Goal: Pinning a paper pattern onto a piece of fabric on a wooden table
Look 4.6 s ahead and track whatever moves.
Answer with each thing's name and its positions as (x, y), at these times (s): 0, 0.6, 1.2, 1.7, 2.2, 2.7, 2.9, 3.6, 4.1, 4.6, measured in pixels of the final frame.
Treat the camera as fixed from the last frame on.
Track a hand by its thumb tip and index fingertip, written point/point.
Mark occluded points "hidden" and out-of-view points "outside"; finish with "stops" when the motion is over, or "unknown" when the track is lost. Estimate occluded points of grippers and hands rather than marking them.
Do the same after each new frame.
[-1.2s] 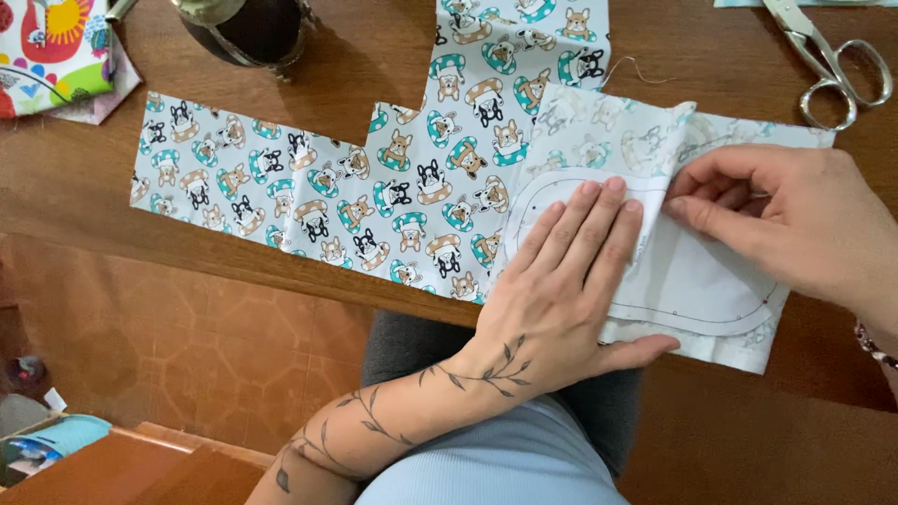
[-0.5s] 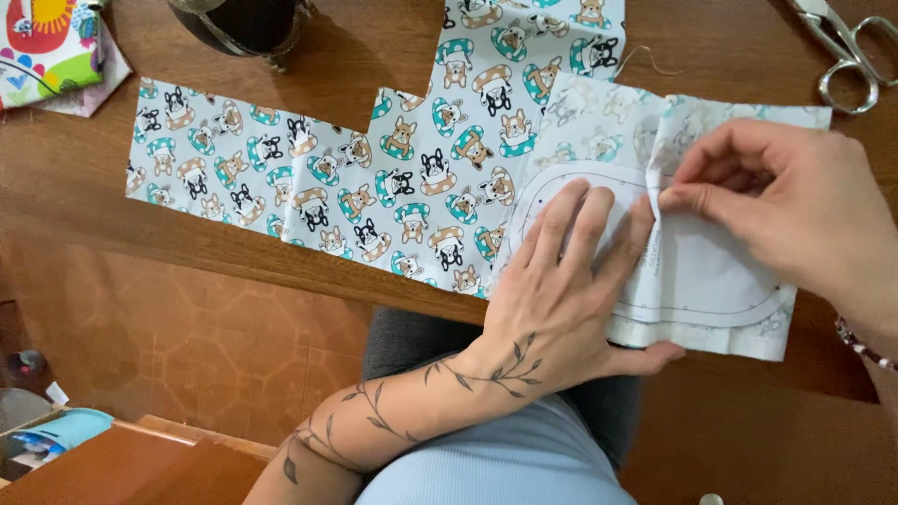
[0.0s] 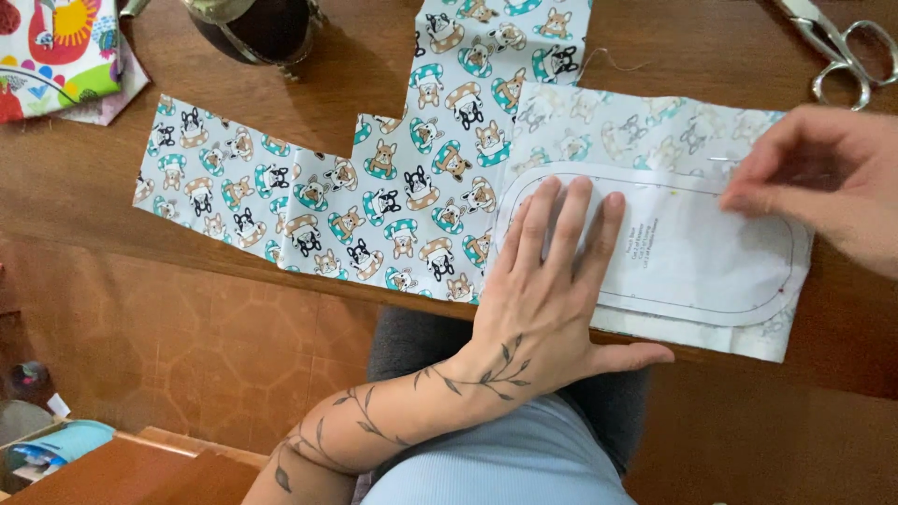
white oval paper pattern: (652, 244) (656, 247) (656, 247) (656, 247) (674, 250) (675, 246) (678, 242) (677, 266) stops
pale rectangular dog-print fabric: (657, 220) (666, 224) (666, 224) (666, 224) (687, 222) (687, 220) (688, 215) (681, 246) stops
thin sewing pin: (721, 160) (685, 236) (653, 302) (643, 302) (648, 307) (655, 304) (648, 309) hidden hidden hidden
silver scissors: (833, 45) (833, 45) (833, 45) (833, 45) (833, 45) (833, 45) (833, 45) (833, 45) (861, 49) (857, 50)
left hand: (670, 361)/(616, 196) (675, 391)/(679, 216) (620, 378)/(669, 257) (582, 339)/(602, 287) (598, 337)/(625, 294) (611, 345)/(636, 306) (611, 347)/(642, 304) (742, 419)/(738, 283) (421, 166)/(332, 126) (329, 61)/outside
right hand: (722, 203)/(756, 182) (734, 192)/(737, 194) (682, 322)/(677, 318) (668, 322)/(667, 322) (661, 317)/(669, 318) (664, 308)/(667, 313) (658, 308)/(675, 301) outside (880, 98)/(896, 88) (884, 93)/(895, 79)

